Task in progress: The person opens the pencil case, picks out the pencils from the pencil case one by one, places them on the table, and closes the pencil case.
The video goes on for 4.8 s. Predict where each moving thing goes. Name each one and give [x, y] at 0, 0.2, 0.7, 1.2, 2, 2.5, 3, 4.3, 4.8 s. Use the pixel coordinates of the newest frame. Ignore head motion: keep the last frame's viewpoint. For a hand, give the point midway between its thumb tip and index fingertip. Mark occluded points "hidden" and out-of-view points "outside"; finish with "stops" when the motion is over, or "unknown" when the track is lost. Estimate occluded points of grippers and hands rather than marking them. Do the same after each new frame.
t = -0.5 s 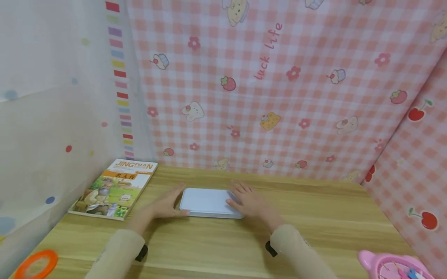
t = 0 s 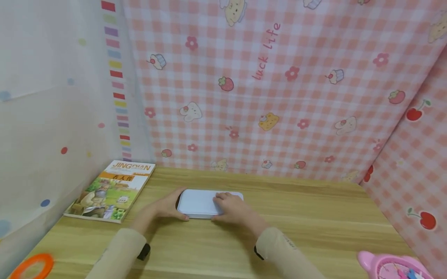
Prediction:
right hand: [212, 206] [213, 209] [214, 210] [214, 209] [233, 199] [237, 183] [238, 184] [236, 191] [233, 189]

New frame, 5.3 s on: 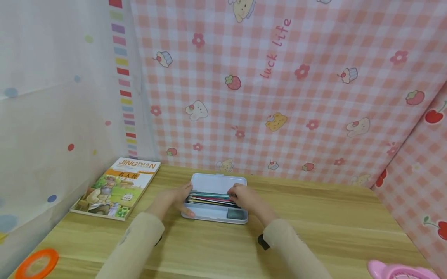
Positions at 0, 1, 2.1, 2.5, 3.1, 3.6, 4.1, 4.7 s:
green pencil: [215, 195] [240, 193] [274, 194] stops
right hand: [227, 194] [253, 192] [284, 194] [281, 195] [281, 195] [261, 188] [228, 193] [233, 191]

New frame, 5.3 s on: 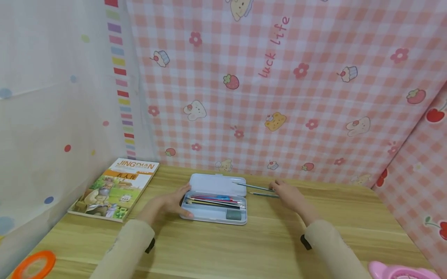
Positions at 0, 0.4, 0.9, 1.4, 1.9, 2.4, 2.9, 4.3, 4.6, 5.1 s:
green pencil: [259, 188] [275, 196] [275, 199] [276, 199] [276, 198] [270, 198] stops
black pencil: [216, 205] [216, 205] [216, 205] [216, 205] [216, 205] [216, 205] [214, 204] [255, 193] [271, 199] [274, 200]
right hand: [270, 189] [285, 197] [284, 199] [285, 200] [280, 194] [251, 195] [224, 201] [261, 191] [278, 194] [279, 200]

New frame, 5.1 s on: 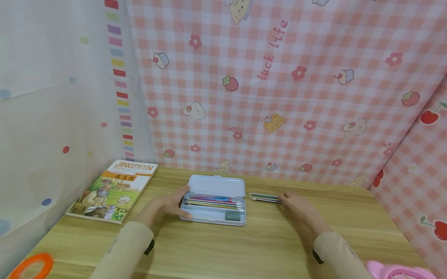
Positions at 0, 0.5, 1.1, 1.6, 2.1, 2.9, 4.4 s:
red pencil: [214, 201] [214, 201] [214, 201] [214, 201] [214, 201] [228, 195] [274, 200]
right hand: [277, 201] [273, 200] [275, 197] [255, 193] [227, 201] [243, 194] [285, 202]

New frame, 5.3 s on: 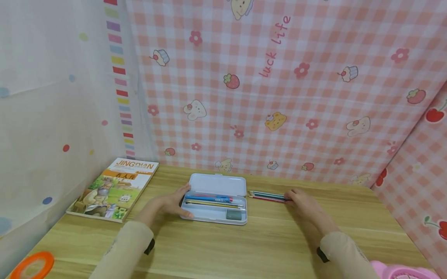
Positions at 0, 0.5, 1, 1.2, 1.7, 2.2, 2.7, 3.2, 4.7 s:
teal pencil: [215, 202] [215, 202] [214, 202] [215, 201] [218, 196] [250, 191] [276, 197] [277, 201] [278, 202]
right hand: [281, 198] [248, 193] [228, 200] [227, 200] [239, 194] [267, 193] [288, 198] [287, 202] [256, 195]

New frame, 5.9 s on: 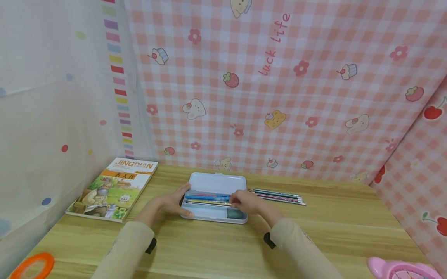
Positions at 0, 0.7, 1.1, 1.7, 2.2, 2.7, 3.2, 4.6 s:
yellow pencil: [215, 204] [238, 193] [266, 196] [278, 201] [279, 202] [280, 202] [294, 205] [294, 205]
dark red pencil: [214, 194] [214, 194] [214, 194] [214, 194] [214, 194] [214, 194] [214, 194] [228, 197]
right hand: [230, 202] [255, 193] [278, 199] [291, 202] [290, 201] [287, 200] [251, 196] [241, 198]

